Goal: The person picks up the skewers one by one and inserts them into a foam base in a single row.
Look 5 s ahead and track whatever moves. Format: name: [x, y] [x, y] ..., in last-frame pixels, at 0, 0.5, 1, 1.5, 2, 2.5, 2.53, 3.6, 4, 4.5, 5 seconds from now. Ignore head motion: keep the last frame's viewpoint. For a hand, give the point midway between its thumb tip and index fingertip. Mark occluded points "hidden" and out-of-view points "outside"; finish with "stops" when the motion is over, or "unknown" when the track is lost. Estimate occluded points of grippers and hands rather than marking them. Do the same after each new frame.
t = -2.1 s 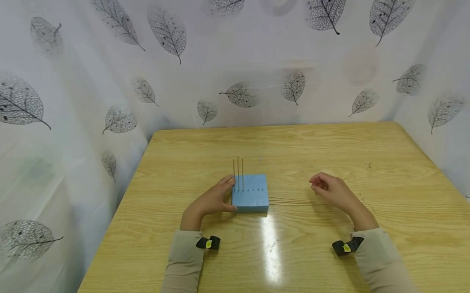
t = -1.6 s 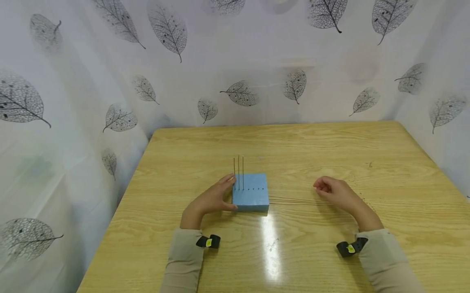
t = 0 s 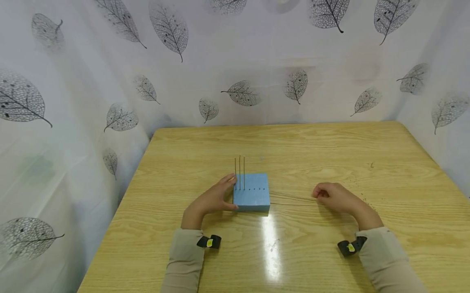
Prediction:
thin wooden skewer: [305, 196] [306, 188] [313, 173] [317, 164] [296, 165] [273, 162] [272, 162] [255, 164] [253, 168] [251, 170] [249, 173]
right hand: [315, 198] [317, 191] [317, 187] [309, 183] [291, 176] [268, 175] [267, 175] [250, 179] [249, 182] [248, 186] [247, 188]

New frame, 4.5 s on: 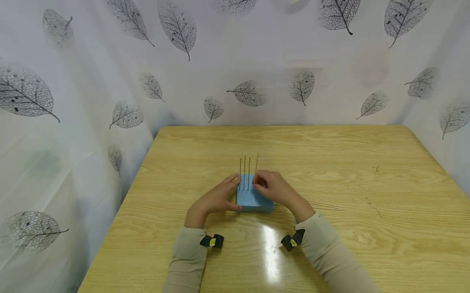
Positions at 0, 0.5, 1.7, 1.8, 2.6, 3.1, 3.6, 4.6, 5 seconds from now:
thin wooden skewer: [310, 201] [310, 201] [310, 201] [310, 201] [310, 201] [310, 201] [311, 200] [313, 188] [317, 175]
right hand: [253, 186] [252, 188] [281, 187] [283, 187] [312, 188] [323, 193] [322, 197] [323, 193] [321, 186]

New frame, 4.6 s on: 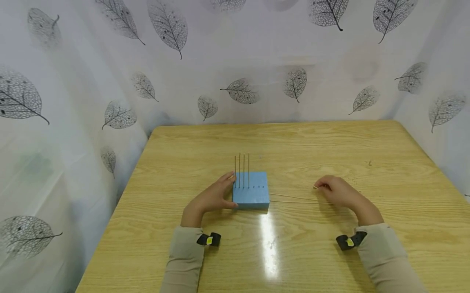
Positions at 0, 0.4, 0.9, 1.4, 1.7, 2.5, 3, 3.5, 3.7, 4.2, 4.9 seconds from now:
thin wooden skewer: [307, 184] [310, 170] [313, 160] [305, 163] [297, 162] [270, 157] [264, 158] [259, 163] [258, 167] stops
right hand: [317, 189] [315, 181] [306, 183] [295, 181] [287, 179] [262, 173] [257, 172] [254, 178] [253, 181] [252, 185] [259, 181]

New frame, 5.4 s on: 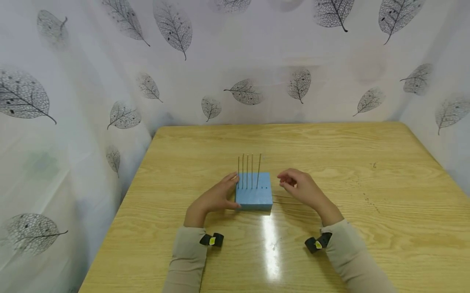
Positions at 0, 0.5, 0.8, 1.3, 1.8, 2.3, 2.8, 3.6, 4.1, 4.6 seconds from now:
thin wooden skewer: [307, 200] [307, 200] [307, 200] [307, 200] [307, 200] [308, 200] [309, 189] [309, 172] [308, 161] [302, 159]
right hand: [279, 181] [298, 182] [306, 185] [316, 190] [319, 197] [316, 199] [317, 193] [316, 180] [308, 175] [296, 173]

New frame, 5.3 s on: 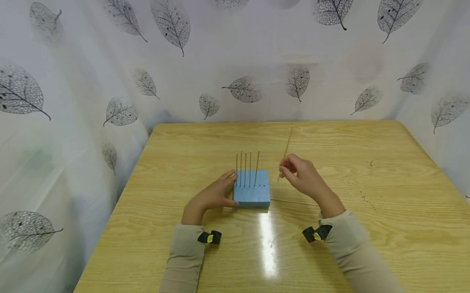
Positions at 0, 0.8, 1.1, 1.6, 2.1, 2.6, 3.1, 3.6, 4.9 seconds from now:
thin wooden skewer: [285, 155] [268, 159] [266, 160] [264, 165] [262, 169] stops
right hand: [280, 170] [263, 172] [261, 174] [260, 179] [260, 183] [260, 183] [275, 181] [299, 186] [315, 203]

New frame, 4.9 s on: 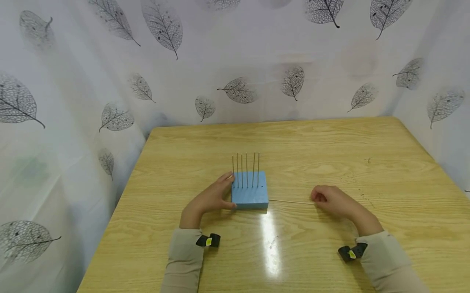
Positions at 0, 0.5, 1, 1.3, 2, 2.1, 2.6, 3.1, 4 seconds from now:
thin wooden skewer: [303, 203] [303, 201] [302, 185] [298, 163] [301, 159] [297, 160] [280, 160] [268, 162] [264, 170]
right hand: [313, 202] [312, 203] [313, 191] [306, 180] [294, 174] [292, 174] [274, 174] [263, 175] [261, 184]

